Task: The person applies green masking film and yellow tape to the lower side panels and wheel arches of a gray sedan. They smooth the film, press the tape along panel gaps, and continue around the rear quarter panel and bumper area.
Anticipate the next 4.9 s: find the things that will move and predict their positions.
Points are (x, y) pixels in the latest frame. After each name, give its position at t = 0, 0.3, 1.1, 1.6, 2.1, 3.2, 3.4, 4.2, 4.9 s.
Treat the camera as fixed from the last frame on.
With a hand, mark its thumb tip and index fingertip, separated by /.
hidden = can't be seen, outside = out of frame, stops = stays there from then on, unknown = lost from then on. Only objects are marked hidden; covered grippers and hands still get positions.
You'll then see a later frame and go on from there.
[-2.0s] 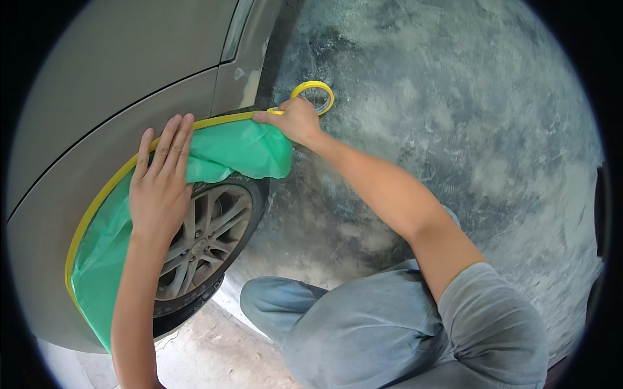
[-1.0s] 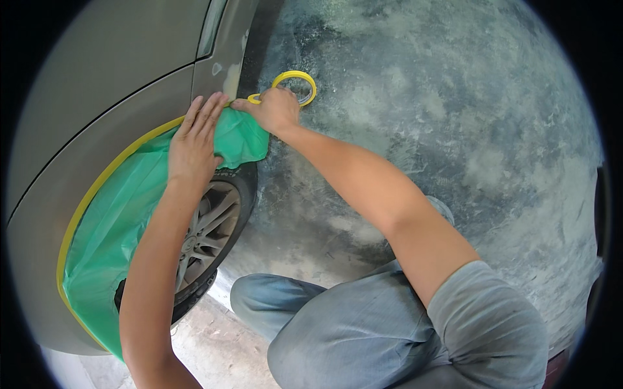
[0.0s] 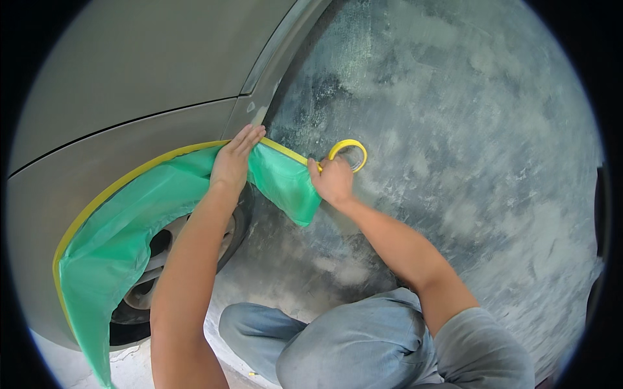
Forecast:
yellow masking tape roll: (348, 157) (353, 154) (361, 131) (493, 139) (520, 166) (316, 115) (288, 131) (290, 118) (292, 116)
green masking film roll: (311, 195) (302, 184) (319, 182) (419, 144) (462, 197) (500, 176) stops
green film sheet with yellow taped edge: (136, 209) (146, 203) (153, 208) (169, 194) (171, 194) (150, 198) (158, 197) (177, 193) (167, 195)
left hand: (242, 160)/(258, 137) (242, 160)/(258, 135) (316, 151)/(308, 150) (310, 125)/(304, 125) (286, 128)/(285, 129) (270, 172)/(261, 160) (261, 167)/(251, 157) (261, 144)/(251, 136) (275, 205)/(267, 211)
right hand: (310, 163)/(322, 171) (321, 149)/(326, 158) (322, 143)/(336, 153) (434, 136)/(451, 149) (478, 174)/(492, 180) (272, 139)/(286, 136) (253, 148)/(261, 151) (260, 136)/(265, 136) (260, 147)/(265, 142)

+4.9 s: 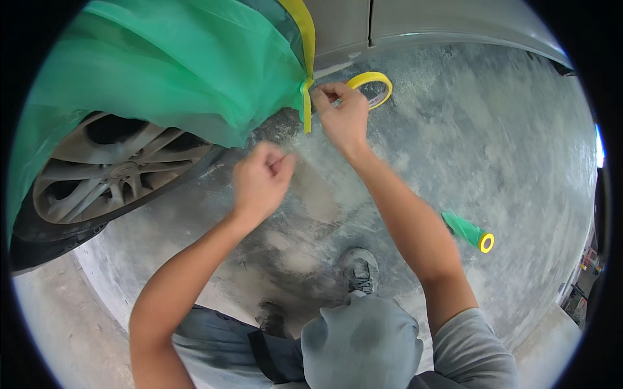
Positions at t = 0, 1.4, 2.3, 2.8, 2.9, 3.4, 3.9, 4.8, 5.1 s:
yellow masking tape roll: (369, 90) (383, 56) (356, 92) (324, 109) (319, 120) (335, 103) (336, 85) (343, 98) (357, 104)
green film sheet with yellow taped edge: (165, 73) (116, 122) (152, 114) (147, 121) (144, 125) (133, 129) (132, 129) (154, 114) (162, 112)
left hand: (292, 157)/(278, 158) (153, 241)/(161, 249) (114, 250)/(122, 252) (95, 305)/(101, 310) (99, 306)/(105, 311) (82, 315)/(88, 320) (147, 317)/(146, 316) (342, 99)/(329, 84) (338, 94)/(329, 78)
right hand: (316, 92)/(318, 91) (316, 56)/(337, 65) (310, 84)/(315, 93) (302, 91)/(300, 100) (286, 107)/(285, 112) (298, 89)/(298, 97) (305, 78)/(306, 84) (313, 88)/(311, 92) (328, 101)/(328, 102)

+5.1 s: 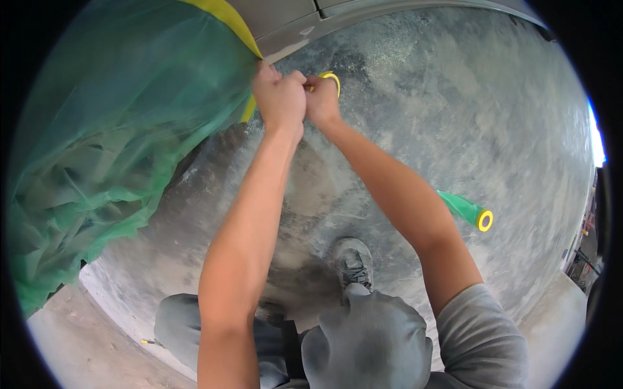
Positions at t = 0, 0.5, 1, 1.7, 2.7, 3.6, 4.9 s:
yellow masking tape roll: (327, 85) (319, 77) (325, 80) (341, 67) hidden hidden hidden
green film sheet with yellow taped edge: (122, 131) (125, 137) (120, 154) (128, 136) (49, 276) (52, 279) (63, 138)
left hand: (299, 77)/(288, 61) (277, 133)/(274, 130) (120, 217)/(125, 208) (149, 242)/(148, 236) (68, 291)/(72, 291) (65, 301)/(67, 300) (121, 229)/(121, 225)
right hand: (294, 86)/(295, 87) (267, 83)/(284, 75) (279, 87)/(290, 82) (285, 79)/(309, 53) unknown

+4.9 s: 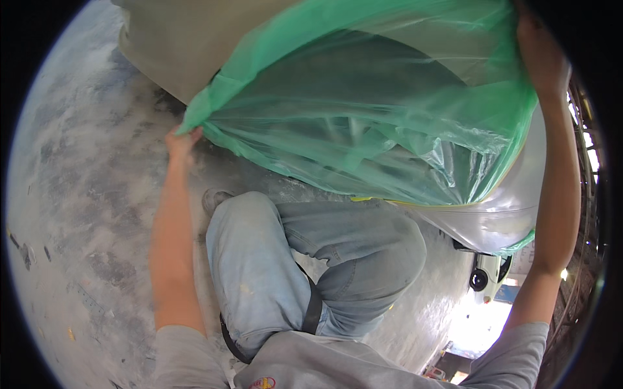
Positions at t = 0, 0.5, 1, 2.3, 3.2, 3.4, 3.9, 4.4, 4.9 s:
yellow masking tape roll: hidden hidden (403, 197) (291, 205) (260, 163) (281, 175) (308, 197) (332, 167) (367, 169)
green film sheet with yellow taped edge: (375, 112) (368, 111) (352, 124) (350, 98) (373, 90) (373, 90) (374, 83) (379, 81) (379, 81)
short yellow tape strip: hidden hidden hidden hidden (246, 156) (205, 94) (179, 51) stops
short yellow tape strip: hidden hidden hidden hidden hidden hidden hidden (329, 157) (463, 137)
left hand: (190, 124)/(191, 121) (155, 125)/(136, 129) (183, 156)/(168, 161) (200, 111)/(196, 101) (237, 137)/(231, 140) (197, 90)/(192, 94) (179, 50)/(161, 58) (313, 142)/(305, 128) (418, 95)/(412, 95)

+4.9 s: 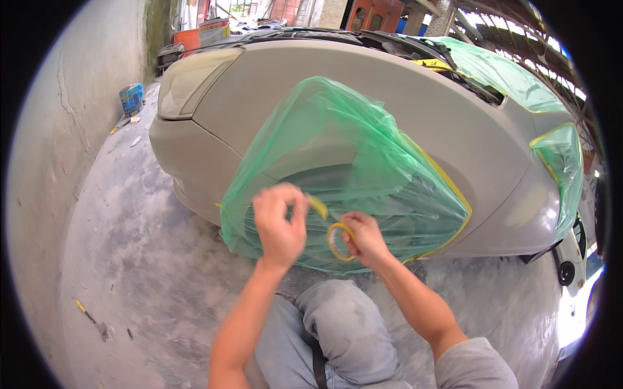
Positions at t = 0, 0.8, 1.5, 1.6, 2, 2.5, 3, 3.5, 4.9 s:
yellow masking tape roll: (342, 241) (430, 381) (406, 261) (407, 269) (419, 287) (463, 309) (467, 360) (499, 299) (504, 265)
green masking film roll: (454, 345) (454, 345) (454, 345) (454, 345) (454, 345) (454, 345) (454, 344) (483, 303) (494, 280)
green film sheet with yellow taped edge: (341, 175) (337, 184) (386, 229) stops
short yellow tape strip: (317, 206) (263, 75) (283, 74) (283, 74) hidden hidden hidden hidden hidden
left hand: (307, 197)/(300, 201) (255, 64)/(203, 61) (405, 258)/(397, 255) (402, 265)/(395, 267) (409, 282)/(404, 283) (418, 287)/(414, 282) (441, 304)/(436, 302) (487, 295)/(484, 293) (497, 269)/(492, 269)
right hand: (346, 219)/(341, 222) (434, 366)/(433, 368) (403, 267)/(401, 246) (405, 273)/(404, 258) (423, 286)/(417, 286) (453, 310)/(461, 303) (455, 347)/(460, 349) (484, 304)/(484, 302) (496, 275)/(494, 274)

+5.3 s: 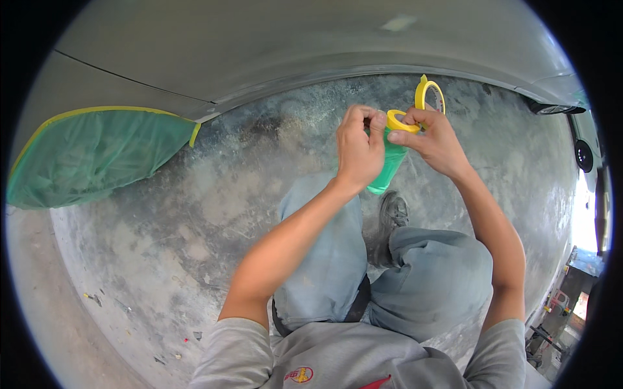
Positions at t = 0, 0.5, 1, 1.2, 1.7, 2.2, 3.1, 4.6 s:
yellow masking tape roll: (429, 100) (380, 87) (433, 122) (439, 123) (447, 106) (420, 100) (439, 79) (435, 65)
green masking film roll: (391, 153) (364, 151) (391, 148) (406, 121) (445, 80) (448, 93) (412, 118) (402, 98)
left hand: (385, 115)/(377, 117) (313, 106)/(311, 110) (397, 95)/(388, 97) (439, 89)/(430, 86) (480, 83)/(479, 80) (499, 84)/(498, 81) (251, 109)/(249, 115) (355, 61)/(316, 69)
right hand: (393, 139)/(408, 136) (345, 128)/(364, 125) (402, 120)/(405, 137) (428, 105)/(418, 126) (457, 88)/(445, 90) (431, 84)/(415, 90) (409, 107)/(421, 99) (392, 77)/(408, 75)

